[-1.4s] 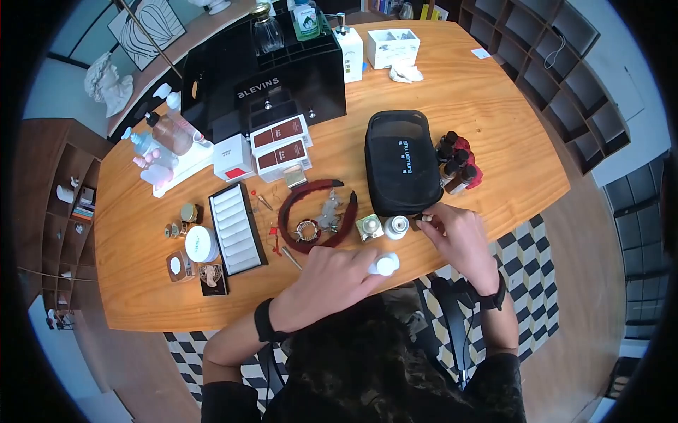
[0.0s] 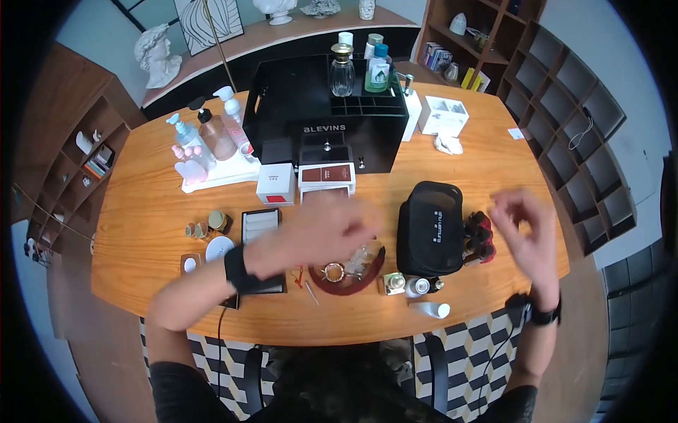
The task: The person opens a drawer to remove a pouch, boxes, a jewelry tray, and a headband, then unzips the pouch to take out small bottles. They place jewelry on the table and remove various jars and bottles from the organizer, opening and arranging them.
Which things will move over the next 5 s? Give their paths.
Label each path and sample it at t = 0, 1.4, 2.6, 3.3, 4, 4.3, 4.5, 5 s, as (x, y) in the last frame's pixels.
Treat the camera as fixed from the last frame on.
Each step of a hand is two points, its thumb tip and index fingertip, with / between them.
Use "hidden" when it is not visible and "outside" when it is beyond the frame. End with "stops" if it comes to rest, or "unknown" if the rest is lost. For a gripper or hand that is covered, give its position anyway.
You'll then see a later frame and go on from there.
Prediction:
clear glass bottle with gold cap: (341, 73) (341, 73) (341, 73) (342, 71) (359, 66) (384, 57) (425, 173) (410, 291)
green bottle with teal cap: (378, 71) (378, 71) (378, 71) (377, 70) (384, 62) (427, 67) (490, 181) (484, 277)
left hand: (376, 227)/(372, 222) (404, 273)/(398, 248) (403, 255)/(402, 223) (349, 68)/(324, 56) (367, 77)/(355, 56) (399, 73)/(383, 40) (437, 213)/(434, 158) (413, 310)/(409, 282)
right hand: (489, 214)/(496, 205) (448, 288)/(456, 264) (454, 273)/(471, 248) (382, 50)/(396, 46) (377, 46)/(396, 41) (427, 50)/(447, 50) (505, 182)/(526, 154) (487, 279)/(503, 272)

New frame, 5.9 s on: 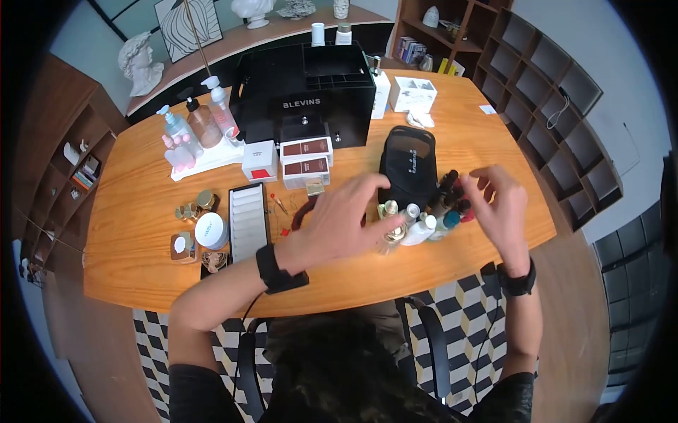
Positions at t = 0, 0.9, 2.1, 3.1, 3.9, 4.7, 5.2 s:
white tube with white cap: (318, 35) (319, 33) (290, 299) (291, 288) stops
white tube with silver cap: (343, 35) (342, 35) (386, 284) (369, 274) stops
left hand: (398, 223)/(389, 185) (324, 43)/(311, 36) (292, 300)/(279, 290) (279, 290)/(269, 279) (326, 321)/(313, 325) (328, 316)/(324, 318) (316, 326)/(295, 332)
right hand: (462, 177)/(475, 179) (333, 36)/(350, 32) (413, 269)/(413, 267) (395, 284)/(403, 299) (324, 312)/(330, 318) (318, 312)/(332, 315) (314, 312)/(319, 309)

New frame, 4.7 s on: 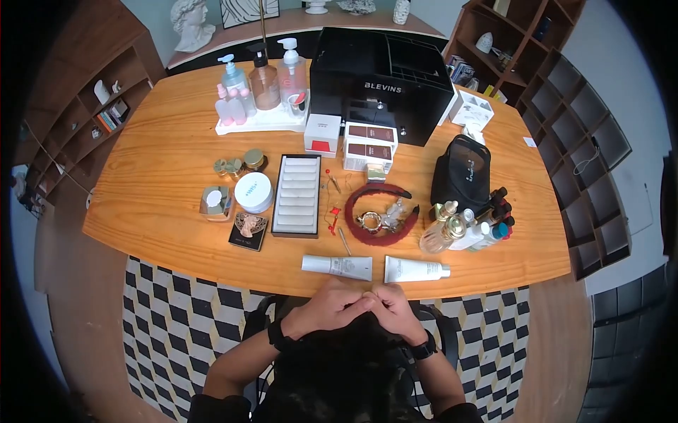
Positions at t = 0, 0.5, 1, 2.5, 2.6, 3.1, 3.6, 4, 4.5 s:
white tube with white cap: (337, 266) (337, 266) (320, 266) (407, 140) (417, 100) (414, 13) (406, 22) (402, 30) (401, 29)
left hand: (373, 304)/(364, 307) (357, 313)/(330, 316) (298, 316)/(298, 317) (386, 171)/(377, 161) (397, 128)/(390, 117) (397, 26)/(394, 24) (391, 31)/(392, 31) (391, 35)/(392, 33) (398, 63)/(404, 56)
right hand: (361, 299)/(372, 305) (357, 298)/(361, 296) (333, 284)/(327, 258) (409, 126)/(415, 92) (419, 86)/(422, 59) (412, 5)/outside (404, 12)/(409, 2) (399, 30)/(403, 19) (401, 53)/(388, 24)

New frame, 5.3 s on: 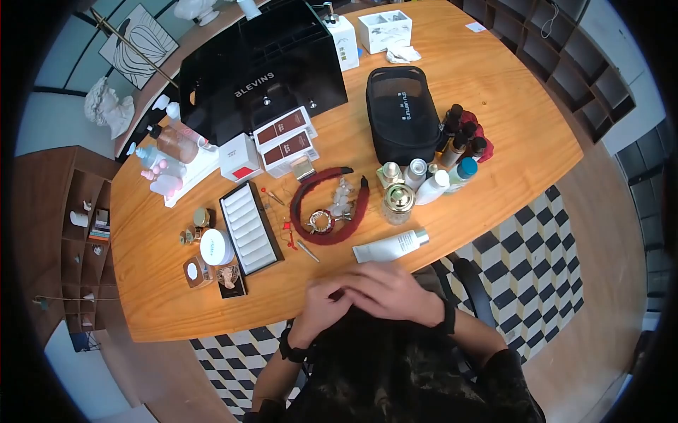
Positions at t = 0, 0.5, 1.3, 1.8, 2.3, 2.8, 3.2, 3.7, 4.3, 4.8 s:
white tube with silver cap: (389, 247) (389, 252) (382, 277) (283, 65) outside outside outside outside stops
left hand: (356, 287)/(356, 283) (380, 273)/(376, 247) (367, 295)/(367, 276) (280, 112)/(263, 93) (264, 11)/(271, 7) (263, 16)/outside (267, 18)/(275, 1) (266, 17)/outside (275, 214)/(262, 199) (355, 298)/(355, 290)
right hand: (350, 292)/(344, 277) (416, 249)/(425, 230) (395, 270)/(403, 251) (247, 61)/(246, 30) outside outside outside outside (247, 209)/(180, 177) (334, 298)/(324, 283)

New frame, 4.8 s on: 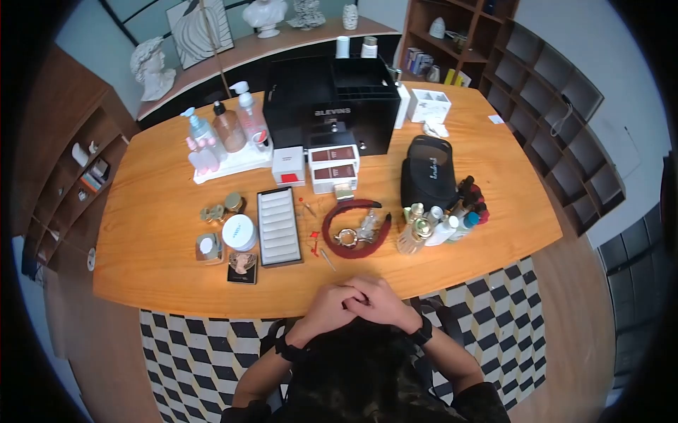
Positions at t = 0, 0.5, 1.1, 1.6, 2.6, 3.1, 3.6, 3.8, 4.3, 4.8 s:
clear glass bottle with gold cap: (414, 235) (414, 235) (416, 234) (403, 285) (350, 71) (356, 50) (345, 61) (344, 62) stops
left hand: (361, 308)/(364, 300) (362, 305)/(362, 298) (406, 260)/(403, 230) (401, 288)/(402, 267) (358, 89)/(342, 65) (351, 65)/(337, 46) (334, 73)/(323, 60) (333, 73)/(322, 61) (342, 57)/(327, 49) (384, 274)/(372, 280)
right hand: (346, 302)/(342, 286) (350, 299)/(346, 283) (410, 242)/(418, 220) (391, 282)/(392, 266) (337, 81)/(339, 35) (345, 51)/(352, 25) (337, 62)/(345, 39) (335, 62)/(343, 42) (343, 45)/(348, 25) (364, 279)/(378, 264)

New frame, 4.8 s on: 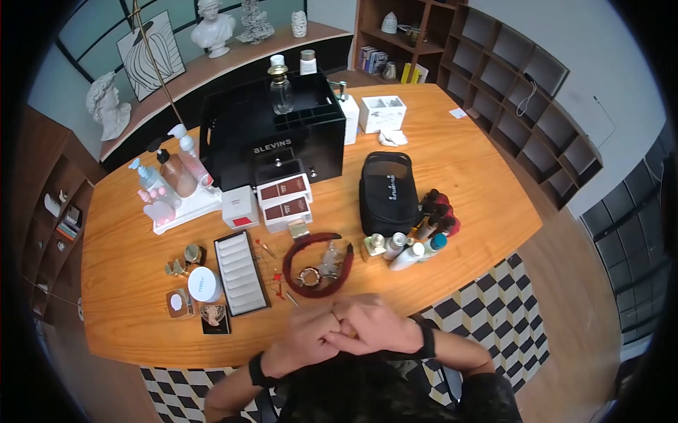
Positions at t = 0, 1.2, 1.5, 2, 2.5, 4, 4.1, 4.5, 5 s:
white lotion bottle: (407, 257) (405, 257) (384, 291) (356, 282) (322, 111) (312, 83) stops
left hand: (346, 322)/(334, 331) (388, 306)/(384, 292) (375, 306)/(365, 275) (358, 304)/(336, 297) (301, 136)/(289, 129) (338, 246)/(328, 233) (351, 289)/(339, 276) (364, 322)/(356, 313) (409, 308)/(409, 291)
right hand: (326, 331)/(337, 315) (413, 262)/(419, 243) (387, 288)/(386, 280) (350, 266)/(351, 248) (317, 86)/(324, 72) (337, 222)/(304, 191) (344, 264)/(315, 242) (356, 307)/(343, 300) (409, 289)/(404, 281)

